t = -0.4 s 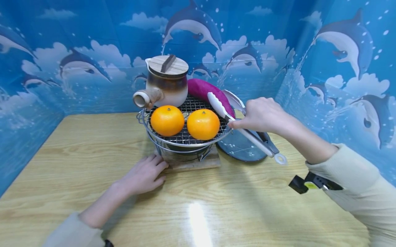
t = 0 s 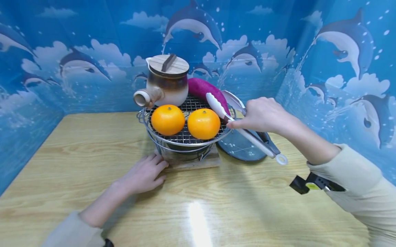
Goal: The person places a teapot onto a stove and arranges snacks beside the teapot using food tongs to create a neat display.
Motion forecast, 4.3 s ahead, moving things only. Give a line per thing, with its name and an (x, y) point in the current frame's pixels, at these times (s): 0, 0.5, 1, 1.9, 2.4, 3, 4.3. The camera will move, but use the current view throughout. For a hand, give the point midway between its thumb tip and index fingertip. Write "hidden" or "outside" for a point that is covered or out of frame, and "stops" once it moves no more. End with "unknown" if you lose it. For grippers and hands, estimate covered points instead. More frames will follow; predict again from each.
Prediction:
metal food tongs with white tips: (245, 126) (253, 124) (267, 120) (281, 131) (281, 134) (284, 133) (286, 138)
right hand: (240, 126) (247, 123) (263, 119) (276, 131) (275, 135) (279, 135) (286, 139)

